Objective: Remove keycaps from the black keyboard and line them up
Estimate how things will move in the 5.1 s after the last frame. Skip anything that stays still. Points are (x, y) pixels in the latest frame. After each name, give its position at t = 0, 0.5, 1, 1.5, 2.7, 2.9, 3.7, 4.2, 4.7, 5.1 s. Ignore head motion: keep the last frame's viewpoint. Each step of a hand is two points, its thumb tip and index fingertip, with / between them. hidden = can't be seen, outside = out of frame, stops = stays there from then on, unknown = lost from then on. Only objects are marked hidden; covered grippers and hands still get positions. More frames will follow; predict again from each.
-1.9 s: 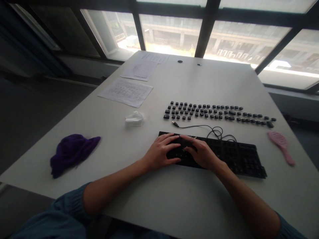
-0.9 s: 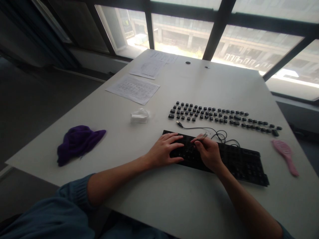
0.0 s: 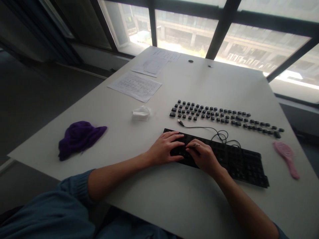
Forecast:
wire keycap puller: (193, 147) (204, 142) (203, 146) (200, 155) (204, 150) (205, 151) (205, 138) (199, 138) (198, 145) (207, 143)
black keycap: hidden (195, 152) (192, 153) (185, 154) (201, 117) stops
left hand: (182, 158)/(185, 146) (182, 159)/(185, 146) (185, 157)/(188, 143) (183, 153)/(186, 149) (201, 120)/(201, 118) (200, 120)/(200, 118) (187, 160)/(193, 140) (187, 161)/(194, 140) (189, 162)/(193, 142) (189, 163)/(193, 141)
right hand: (189, 149)/(187, 150) (195, 144)/(194, 146) (194, 148)/(192, 148) (188, 155)/(186, 155) (198, 152)/(196, 152) (199, 152)/(197, 152) (201, 141)/(200, 144) (196, 142)/(197, 147) (194, 148)/(193, 152) (203, 143)/(201, 146)

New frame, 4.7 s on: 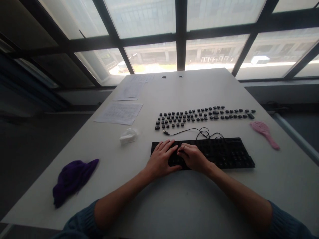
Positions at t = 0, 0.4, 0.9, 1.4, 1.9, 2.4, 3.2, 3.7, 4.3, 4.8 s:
wire keycap puller: (181, 149) (188, 145) (189, 143) (190, 144) (190, 145) (190, 145) (187, 140) (185, 142) (189, 148) (186, 155)
black keycap: hidden (183, 151) (182, 149) (179, 151) (186, 122) (188, 122) stops
left hand: (180, 167)/(179, 147) (180, 168)/(179, 147) (180, 153)/(185, 150) (180, 154)/(182, 151) (187, 124)/(188, 122) (188, 124)/(191, 120) (182, 167)/(182, 146) stops
right hand: (179, 152)/(179, 156) (184, 146)/(183, 149) (184, 146)/(183, 149) (184, 148)/(183, 151) (184, 149)/(183, 151) (184, 149)/(184, 151) (185, 143)/(187, 148) (182, 146)/(186, 151) (185, 151)/(184, 154) (183, 155)/(183, 158)

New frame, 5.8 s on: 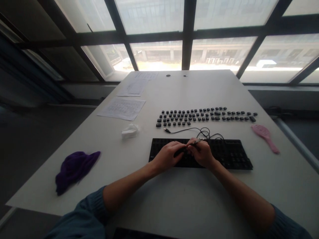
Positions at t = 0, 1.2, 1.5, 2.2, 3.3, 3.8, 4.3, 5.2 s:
wire keycap puller: (194, 143) (191, 145) (190, 145) (195, 140) (199, 140) (192, 141) (193, 151) (200, 145)
black keycap: (186, 148) (195, 120) stops
left hand: (184, 154)/(188, 147) (194, 122)/(197, 120) (194, 123)/(197, 120) (184, 165)/(186, 146) stops
right hand: (189, 146)/(188, 148) (187, 150)/(186, 152) (186, 150)/(186, 151) (192, 143)/(192, 147) (194, 142)/(193, 145) (188, 145)/(189, 148) (189, 152)/(188, 155) (195, 148)/(192, 151)

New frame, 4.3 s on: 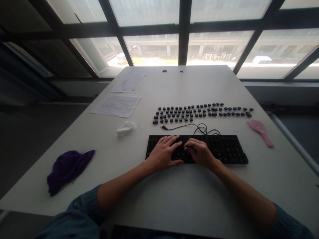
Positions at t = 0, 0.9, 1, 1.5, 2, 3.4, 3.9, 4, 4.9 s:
wire keycap puller: (190, 147) (197, 141) (199, 141) (198, 141) (196, 140) (194, 138) (191, 139) (192, 138) (195, 144)
black keycap: hidden (188, 146) (186, 148) (192, 115) (196, 117) stops
right hand: (186, 148)/(185, 151) (191, 145)/(189, 147) (192, 145)/(189, 147) (191, 145)/(190, 147) (191, 145)/(190, 147) (190, 142)/(190, 145) (189, 141)/(190, 146) (189, 142)/(190, 147) (191, 146)/(190, 149)

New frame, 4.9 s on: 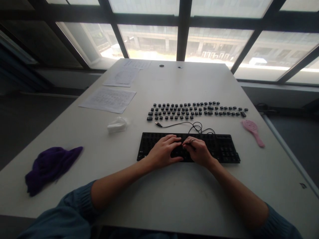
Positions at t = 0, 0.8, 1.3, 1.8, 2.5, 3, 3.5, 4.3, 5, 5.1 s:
wire keycap puller: (189, 143) (194, 140) (195, 140) (195, 139) (196, 136) (195, 137) (196, 134) (195, 136) (195, 137) (198, 136)
black keycap: hidden (186, 145) (186, 145) (186, 144) (186, 143) (185, 141) (186, 140) (194, 112) (196, 114) (196, 117)
right hand: (185, 145)/(184, 148) (190, 142)/(188, 144) (189, 143)/(187, 145) (189, 141)/(187, 143) (192, 135)/(190, 140) (189, 137)/(189, 140) (192, 134)/(190, 137) stops

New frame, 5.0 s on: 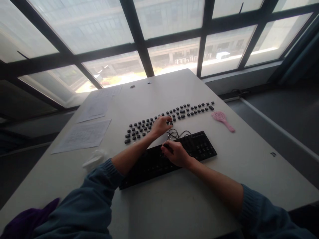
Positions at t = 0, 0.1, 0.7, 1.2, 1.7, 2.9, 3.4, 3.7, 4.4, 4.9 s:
wire keycap puller: (167, 147) (169, 145) (167, 146) (166, 149) (165, 148) (169, 150) (169, 151) (174, 141) (169, 157) (168, 156)
black keycap: hidden hidden hidden hidden hidden hidden hidden (170, 154) (162, 165) (160, 165)
left hand: (171, 124)/(172, 121) (168, 123)/(169, 122) (165, 172)/(162, 158) unknown
right hand: (162, 148)/(163, 150) (163, 147)/(164, 149) (164, 150)/(165, 153) (163, 153)/(164, 155) (162, 153)/(165, 156) (165, 154)/(166, 157) (166, 152)/(167, 155) (169, 146)/(170, 149) (163, 164)/(161, 165) (162, 162)/(162, 166)

